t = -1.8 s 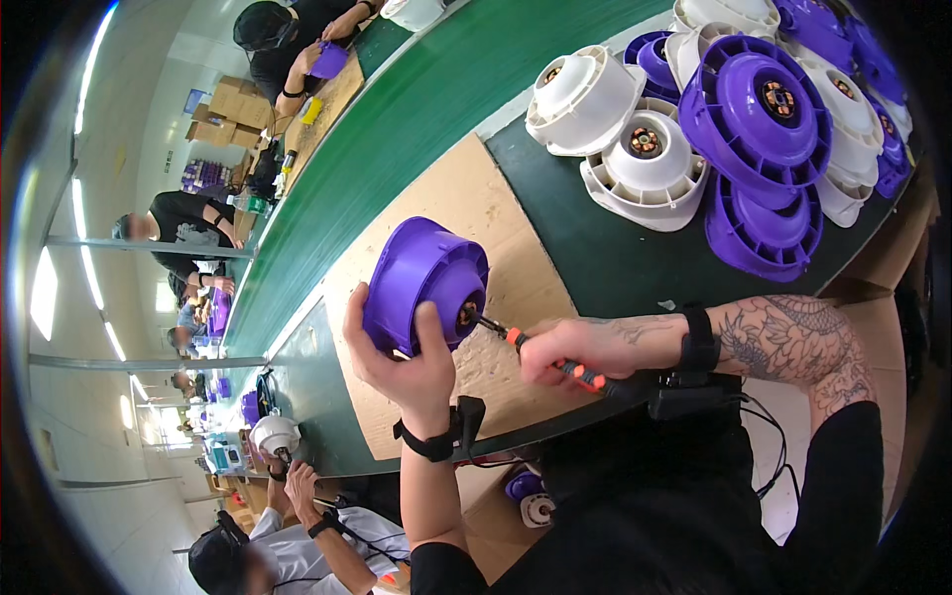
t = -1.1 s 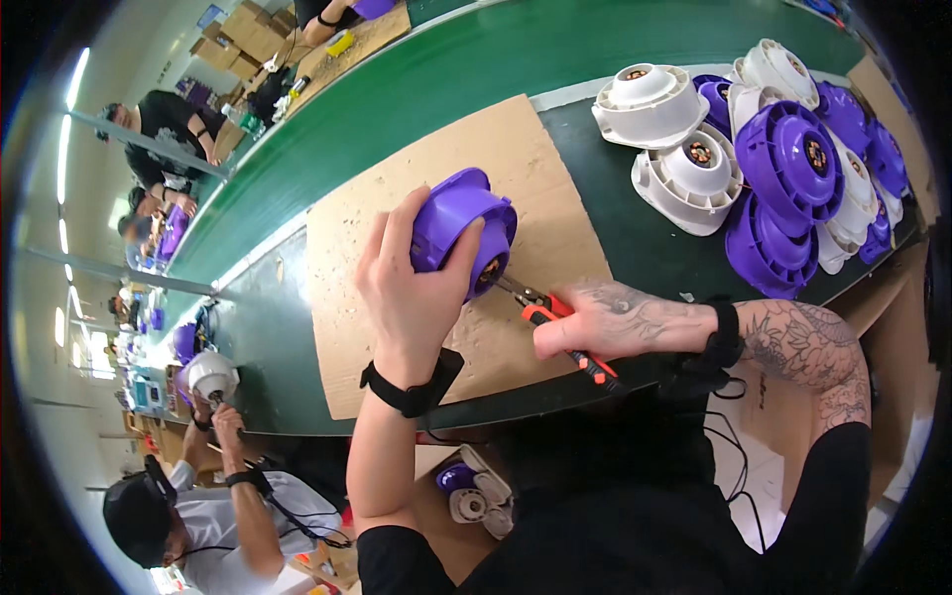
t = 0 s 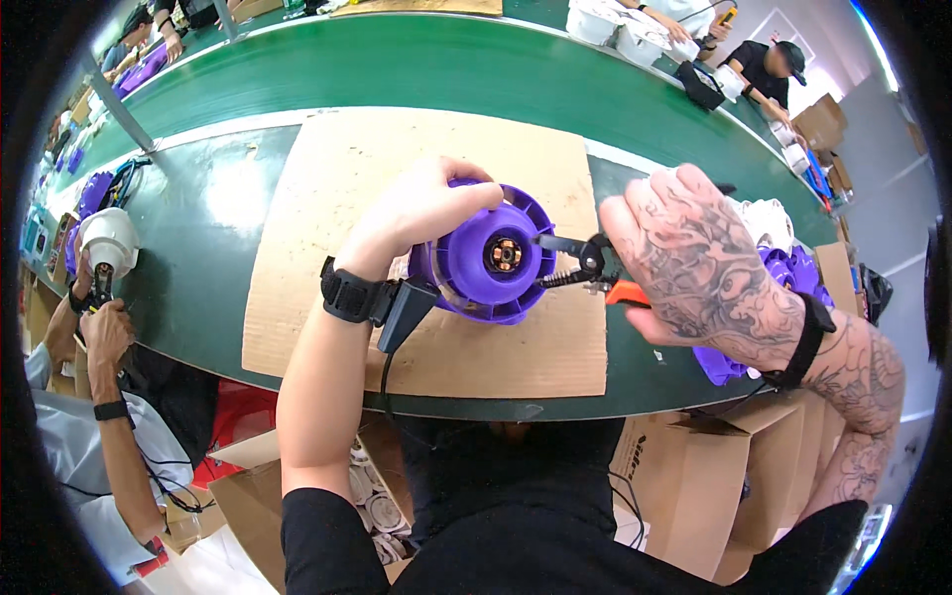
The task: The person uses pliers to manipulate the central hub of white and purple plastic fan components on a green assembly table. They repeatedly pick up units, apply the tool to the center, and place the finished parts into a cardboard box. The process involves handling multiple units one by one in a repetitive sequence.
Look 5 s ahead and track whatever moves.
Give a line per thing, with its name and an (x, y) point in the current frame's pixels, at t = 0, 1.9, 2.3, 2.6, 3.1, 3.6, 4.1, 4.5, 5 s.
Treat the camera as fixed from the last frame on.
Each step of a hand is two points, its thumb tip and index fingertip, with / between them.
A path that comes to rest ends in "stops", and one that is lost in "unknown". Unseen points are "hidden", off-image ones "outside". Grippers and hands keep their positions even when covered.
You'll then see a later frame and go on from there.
orange-handled pliers: (599, 263) (569, 247) (577, 206) (659, 266) (616, 324) (567, 311) (585, 260) (592, 239) (574, 234)
purple plastic fan housing: (485, 253) (491, 241) (489, 177) (378, 129) (511, 234) (490, 223) (483, 227) (489, 226) (494, 224)
left hand: (491, 198)/(486, 186) (502, 186)/(484, 174) (488, 143)/(471, 123) (381, 106)/(366, 90) (505, 176)/(508, 170) (485, 169)/(483, 166) (486, 175)/(482, 164) (492, 174)/(484, 161) (497, 172)/(486, 161)
right hand: (641, 297)/(633, 229) (612, 320)/(630, 253) (596, 267)/(617, 210) (672, 313)/(683, 291) (631, 378)/(639, 322) (559, 359)/(556, 334) (618, 301)/(624, 248) (633, 282)/(634, 225) (613, 281)/(621, 224)

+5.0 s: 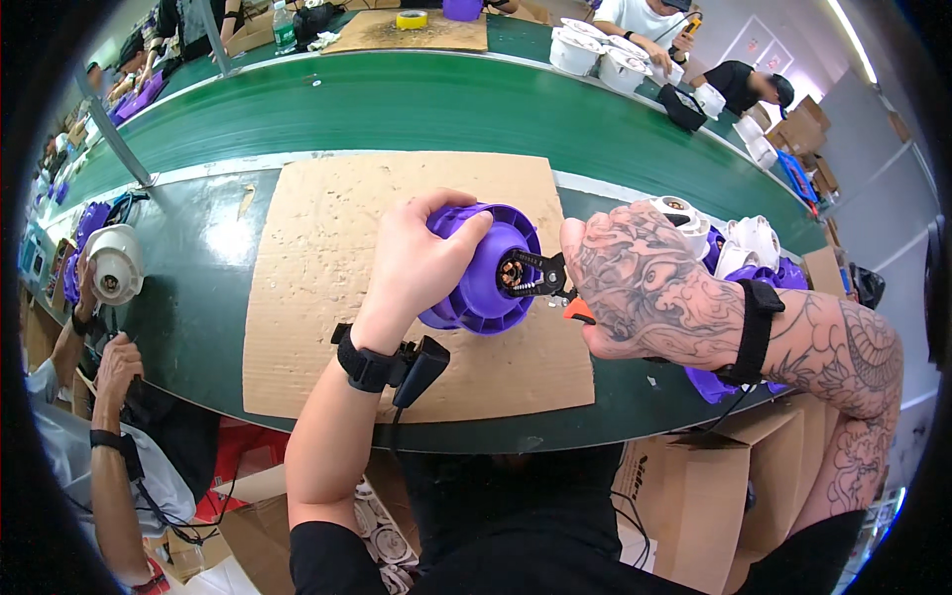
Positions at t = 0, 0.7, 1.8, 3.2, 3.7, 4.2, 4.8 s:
orange-handled pliers: (555, 275) (561, 281) (626, 305) (566, 381) (640, 355) (762, 395) (820, 311)
purple plastic fan housing: (480, 268) (484, 247) (427, 207) (556, 282) (645, 300) (771, 311) (829, 263)
flat cardboard sheet: (416, 283) (416, 283) (392, 269) (271, 227) (328, 247) (448, 288) (434, 303)
left hand: (481, 219)/(471, 207) (490, 217)/(472, 193) (421, 184)/(407, 159) (355, 273)/(347, 231) (401, 361)/(409, 314) (522, 443)/(531, 389) (528, 447)/(543, 397)
right hand: (594, 317)/(599, 264) (577, 331)/(617, 300) (641, 342)/(657, 325) (581, 390)/(583, 347) (641, 404)/(649, 340) (749, 422)/(778, 376) (802, 338)/(825, 306)

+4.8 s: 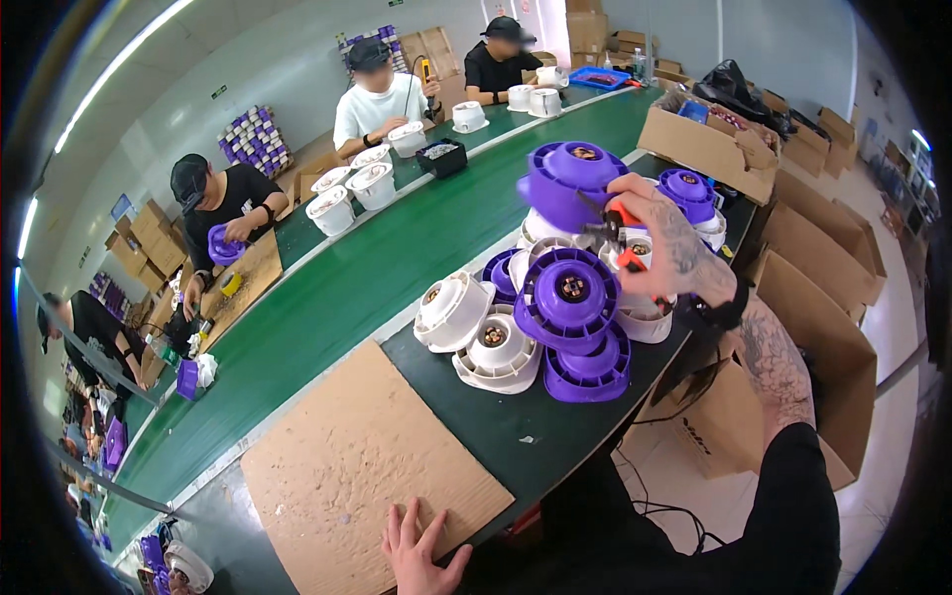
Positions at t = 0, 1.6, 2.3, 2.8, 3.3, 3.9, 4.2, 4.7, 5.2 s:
orange-handled pliers: (616, 231) hidden (463, 445) (639, 422) (583, 377) (459, 520) (434, 474) (430, 479) (407, 446)
purple plastic fan housing: (576, 183) hidden hidden hidden hidden hidden hidden hidden (529, 246)
white plastic fan housing: hidden outside outside outside outside outside outside outside (313, 439)
left hand: (466, 549)/(443, 513) outside outside outside outside outside outside outside (266, 444)/(280, 427)
right hand: (623, 274)/(616, 219) (660, 286)/(652, 225) (484, 497)/(451, 428) (642, 446)/(608, 398) (630, 406)/(569, 370) (486, 558)/(463, 499) (477, 504)/(440, 472) (456, 507)/(428, 493) (426, 481)/(419, 482)

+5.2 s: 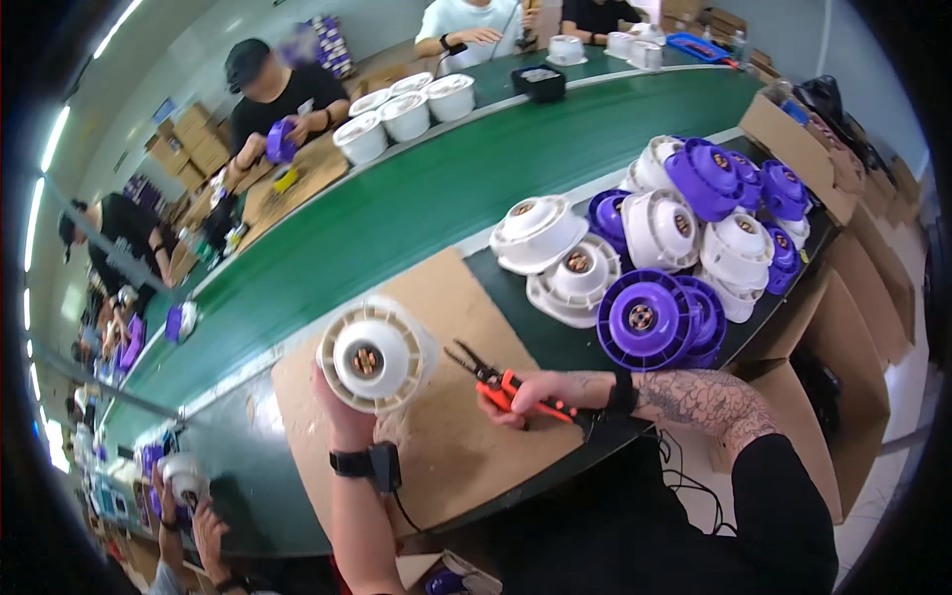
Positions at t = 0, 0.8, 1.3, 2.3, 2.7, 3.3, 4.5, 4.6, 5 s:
orange-handled pliers: (492, 379) (415, 370) (426, 369) (418, 376) (417, 379) (388, 386) (497, 502) (507, 513) (531, 509)
white plastic fan housing: (372, 356) (377, 385) (396, 378) (392, 385) (396, 384) (359, 395) (362, 357) (415, 343) (609, 219)
left hand: (315, 355)/(335, 337) (324, 361)/(353, 349) (333, 353)/(363, 346) (336, 354)/(369, 352) (339, 353)/(371, 353) (304, 370)/(335, 370) (303, 346)/(328, 320) (355, 327)/(372, 305) (567, 199)/(540, 191)
right hand: (509, 422)/(495, 421) (465, 372)/(438, 330) (486, 375)/(441, 332) (479, 369)/(442, 336) (458, 362)/(438, 335) (431, 368)/(420, 355) (539, 526)/(518, 489) (547, 526)/(521, 488) (554, 524)/(528, 488)

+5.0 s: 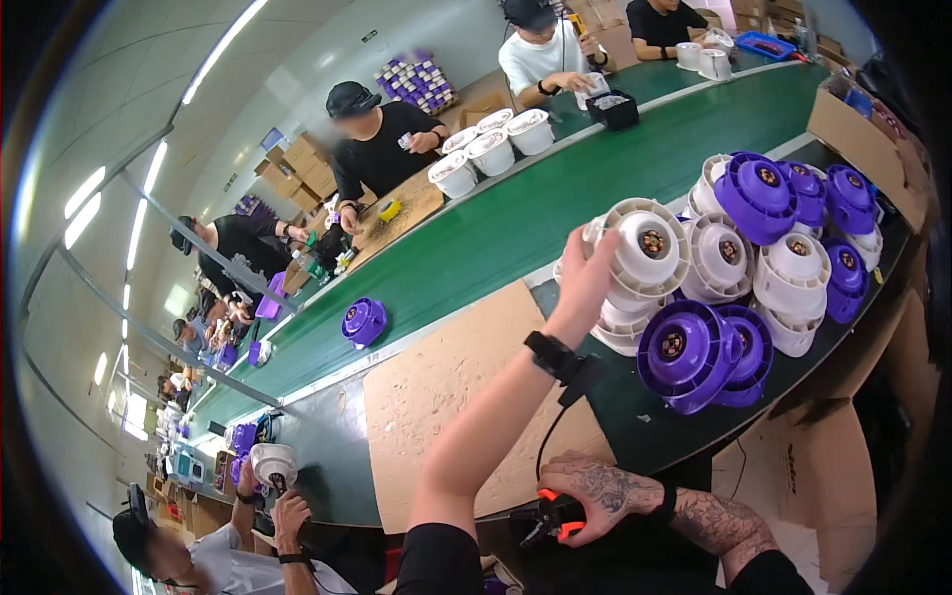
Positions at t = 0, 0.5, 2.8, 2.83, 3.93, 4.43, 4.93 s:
orange-handled pliers: (547, 515) (556, 510) (493, 380) (490, 379) (490, 368) (489, 382) (511, 445)
white plastic fan housing: (640, 250) (649, 287) (639, 288) stops
purple plastic fan housing: (363, 321) (363, 321) (458, 392) (458, 391) (429, 367) (454, 376) (445, 372)
small copper-coil motor stator: hidden hidden (510, 371) (511, 371) (488, 366) (479, 377) (496, 406)
left hand: (608, 232)/(592, 224) (618, 262)/(597, 243) (433, 393)/(413, 370) (433, 392)/(413, 369) (406, 387)/(381, 372) (399, 380)/(389, 367) (477, 422)/(477, 398)
right hand: (565, 533)/(550, 495) (566, 531)/(554, 493) (529, 395)/(509, 355) (523, 392)/(502, 353) (515, 400)/(514, 355) (508, 411)/(539, 385) (521, 490)/(549, 451)

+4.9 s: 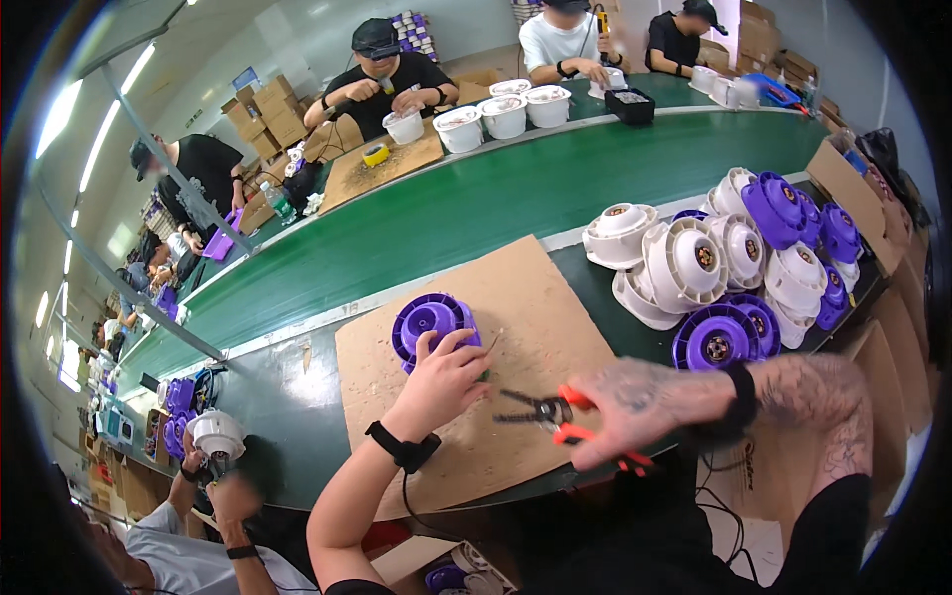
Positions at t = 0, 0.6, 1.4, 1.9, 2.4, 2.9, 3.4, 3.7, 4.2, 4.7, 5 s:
orange-handled pliers: (555, 411) (526, 410) (544, 438) (566, 423) (587, 347) (584, 331) (600, 331) (592, 337) (562, 373) (585, 349) (577, 389)
purple plastic fan housing: (433, 330) (371, 294) (290, 254) stops
white plastic fan housing: hidden hidden hidden hidden hidden hidden (496, 584) outside (404, 578) (439, 302) (468, 330)
small copper-coil motor stator: (485, 373) (412, 304) (367, 202) (367, 202) hidden hidden hidden hidden hidden hidden hidden
left hand: (485, 388)/(490, 359) (426, 308)/(419, 297) (411, 239)/(406, 228) (494, 585)/(503, 583) (561, 579)/(559, 577) (550, 570)/(557, 576) (525, 578)/(506, 577) (481, 592)/(474, 588) (367, 581)/(373, 564) (383, 292)/(401, 280) (417, 312)/(436, 308)
right hand: (576, 460)/(591, 418) (538, 453)/(545, 438) (560, 468)/(561, 461) (587, 457)/(575, 438) (602, 351)/(600, 371) (603, 328)/(601, 352) (623, 320)/(613, 364) (612, 321)/(607, 370) (581, 402)/(573, 398) (594, 386)/(584, 368) (574, 429)/(572, 388)

